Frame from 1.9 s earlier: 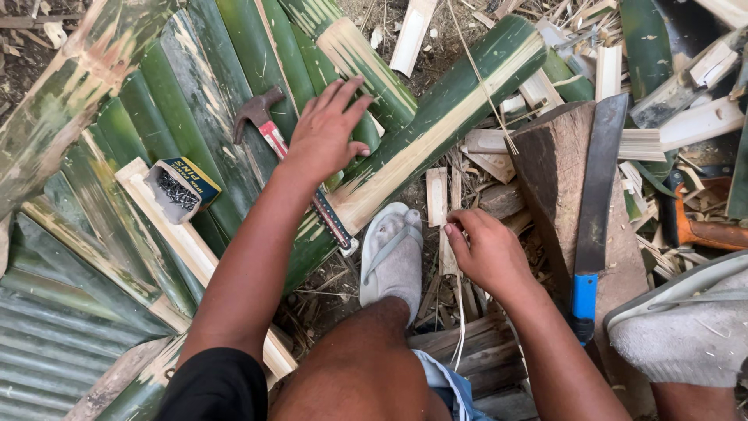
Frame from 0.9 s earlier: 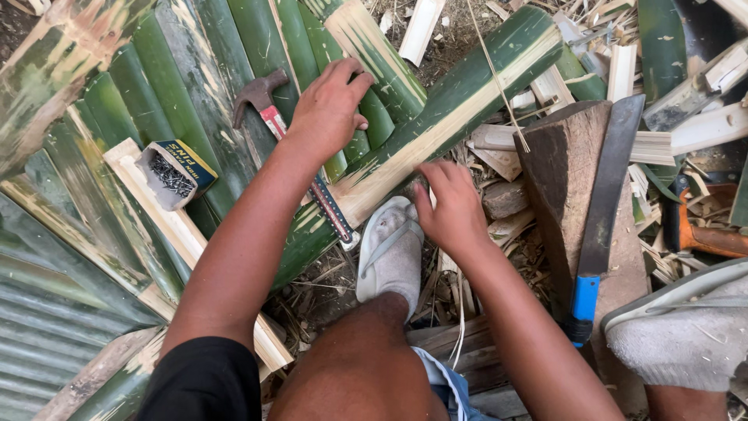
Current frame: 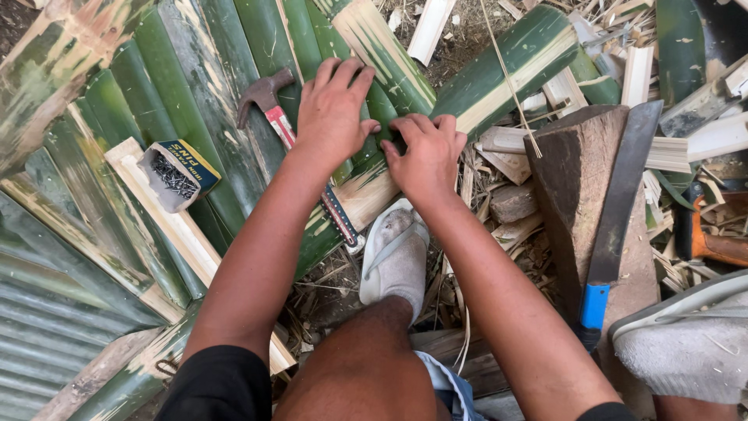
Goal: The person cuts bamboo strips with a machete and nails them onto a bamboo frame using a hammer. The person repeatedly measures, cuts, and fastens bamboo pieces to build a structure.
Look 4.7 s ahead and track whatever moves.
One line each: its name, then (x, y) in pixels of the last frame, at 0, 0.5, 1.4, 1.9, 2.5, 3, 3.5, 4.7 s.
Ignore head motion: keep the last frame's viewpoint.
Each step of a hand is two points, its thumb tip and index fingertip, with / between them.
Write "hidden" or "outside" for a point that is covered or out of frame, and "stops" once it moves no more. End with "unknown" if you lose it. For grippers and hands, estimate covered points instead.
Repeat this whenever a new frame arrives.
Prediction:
claw hammer with red and blue handle: (297, 154) (297, 154) (323, 145) (380, 210) (478, 174) (476, 140) (445, 112) (447, 110)
left hand: (372, 129)/(369, 71) (377, 128)/(370, 65) (192, 173)/(189, 168) (203, 168)/(204, 162) (269, 166)/(258, 155) (378, 60)/(371, 56) (389, 58)/(369, 50) (392, 61)/(367, 27)
right hand: (387, 146)/(395, 120) (404, 110)/(408, 96) (344, 204)/(352, 181) (411, 251)/(410, 247) (500, 226)/(499, 237) (500, 205)/(503, 199) (479, 179)/(491, 156) (479, 174)/(492, 158)

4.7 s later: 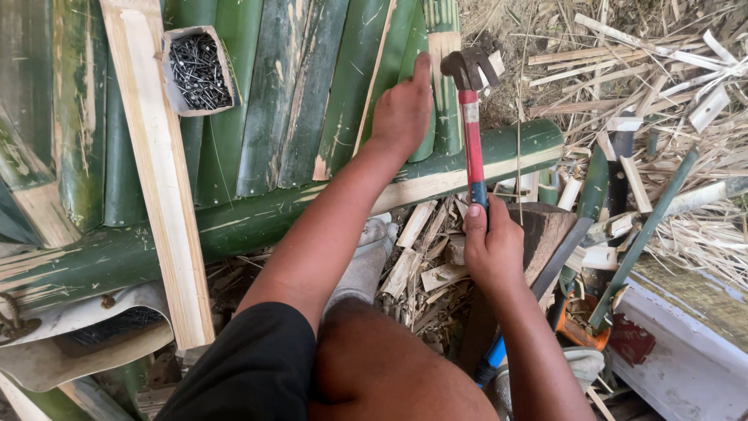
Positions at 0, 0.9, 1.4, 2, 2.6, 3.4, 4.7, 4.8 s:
claw hammer with red and blue handle: (473, 150) (484, 183) (474, 198) (470, 149) (463, 130) (465, 140) (376, 205) (358, 203)
left hand: (423, 90)/(422, 55) (423, 108)/(420, 69) (412, 144)/(426, 112) (424, 143)/(438, 118) (416, 144)/(429, 115) (414, 151)/(426, 123) (201, 87)/(201, 74) (190, 71)/(190, 69)
right hand: (474, 204)/(477, 199) (480, 228)/(471, 237) (471, 242)/(465, 245) (481, 205)/(489, 194) (482, 189)/(493, 196) (490, 191)/(499, 195) (393, 259)/(382, 271) (369, 249)/(358, 262)

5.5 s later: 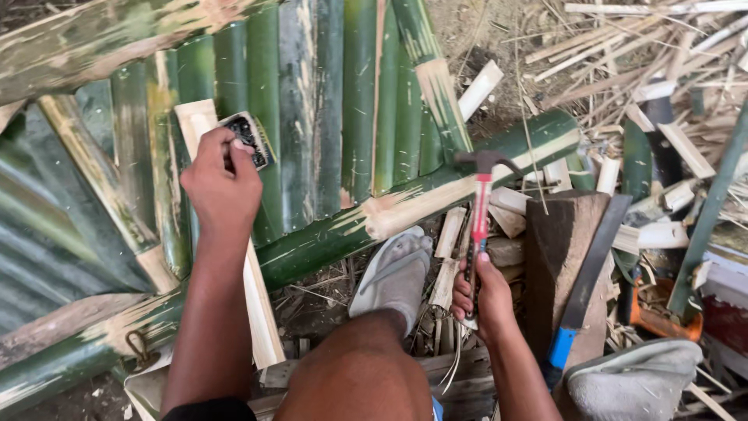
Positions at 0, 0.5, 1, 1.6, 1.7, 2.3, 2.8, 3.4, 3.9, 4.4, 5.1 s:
claw hammer with red and blue handle: (479, 228) (484, 223) (489, 214) (466, 215) (465, 212) (464, 200) (474, 177) (472, 182) (479, 197) (511, 183) (504, 185)
small metal nail: hidden (399, 160) (425, 169) (424, 168) (423, 167) (417, 166) (416, 167) (416, 169) hidden hidden hidden
left hand: (241, 144)/(236, 134) (401, 165)/(401, 156) (420, 171)/(424, 165) (417, 169)/(420, 164) (417, 169)/(420, 164) (411, 172)/(416, 168) (410, 174)/(414, 173) (410, 176)/(414, 172) (402, 154)/(421, 143) (393, 147)/(430, 136) (395, 143)/(431, 132)
right hand: (482, 254)/(460, 267) (487, 254)/(468, 272) (489, 262)/(477, 277) (472, 261)/(478, 270) (472, 260)/(478, 269) (477, 247)/(484, 252) (482, 235)/(496, 245) (481, 229)/(493, 239) (493, 246)/(495, 262) (494, 241)/(495, 249) (487, 243)/(490, 254)

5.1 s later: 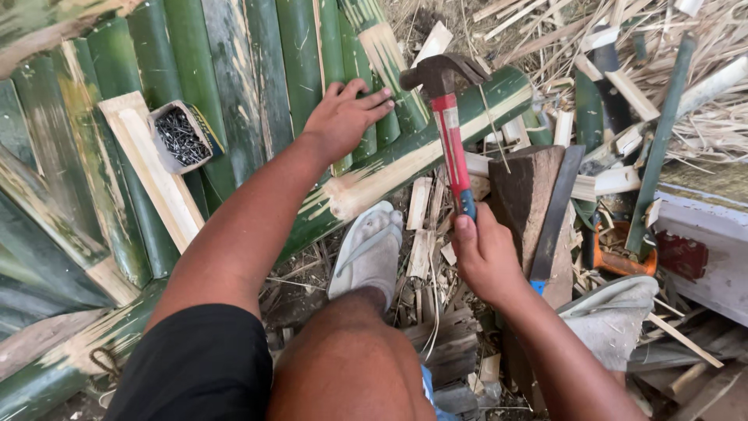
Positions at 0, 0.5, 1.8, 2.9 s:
claw hammer with red and blue handle: (453, 152) (430, 176) (417, 189) (297, 305)
long split bamboo strip, pale inside and green outside: (186, 232) (186, 232) (186, 232) outside
left hand: (353, 125)/(389, 109) (356, 124)/(389, 99) (345, 115)/(362, 80) (128, 395)/(116, 380)
right hand: (452, 215)/(457, 226) (450, 222)/(458, 238) (435, 231)/(446, 239) unknown

